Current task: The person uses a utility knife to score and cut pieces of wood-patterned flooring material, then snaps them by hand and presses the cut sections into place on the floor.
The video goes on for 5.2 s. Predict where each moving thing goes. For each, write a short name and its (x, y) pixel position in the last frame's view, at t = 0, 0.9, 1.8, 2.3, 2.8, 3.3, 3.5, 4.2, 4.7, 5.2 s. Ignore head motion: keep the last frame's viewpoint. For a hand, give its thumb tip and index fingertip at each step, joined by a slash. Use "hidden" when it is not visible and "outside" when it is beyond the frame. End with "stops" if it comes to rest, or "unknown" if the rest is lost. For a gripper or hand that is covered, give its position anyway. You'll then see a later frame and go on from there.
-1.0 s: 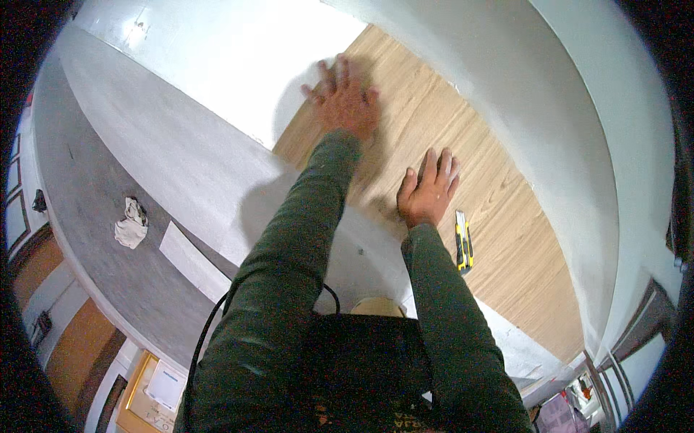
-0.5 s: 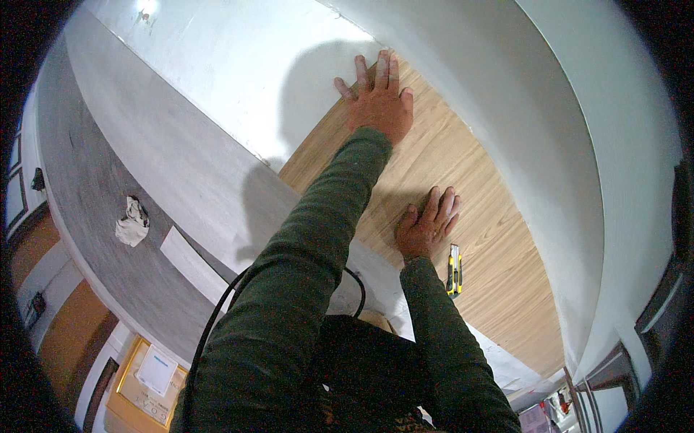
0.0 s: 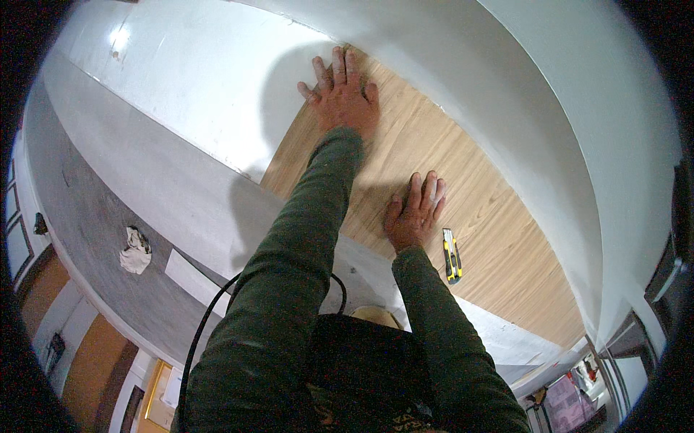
short wood-patterned flooring piece: (349, 130) (349, 130) (350, 122) (341, 123) (284, 241) (220, 414) outside outside outside outside
yellow and black utility knife: (451, 257) (451, 257) (451, 257) (451, 257) (451, 257) (454, 236) (433, 292) outside outside outside
left hand: (370, 82)/(347, 52) (371, 77)/(329, 47) (376, 75)/(331, 58) (355, 53)/(332, 58) (233, 193)/(226, 171) outside/(135, 388) outside outside outside outside

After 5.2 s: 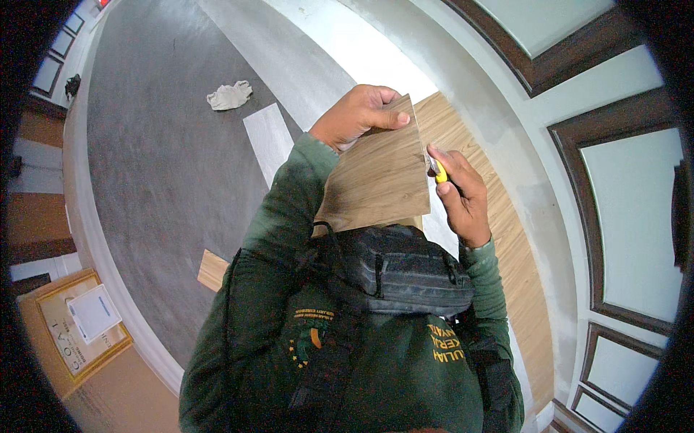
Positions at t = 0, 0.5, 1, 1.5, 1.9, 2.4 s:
short wood-patterned flooring piece: (380, 173) (377, 177) (365, 172) (357, 170) stops
yellow and black utility knife: (438, 172) (430, 181) (408, 169) (393, 160) (390, 158) (393, 153)
left hand: (410, 120)/(410, 114) (406, 123)/(407, 120) (385, 115)/(387, 120) (375, 116)/(384, 118) stops
right hand: (436, 183)/(429, 150) (432, 190)/(424, 163) (408, 183)/(402, 160) (395, 173)/(388, 150) (392, 167)/(386, 147) (394, 163)/(388, 145)

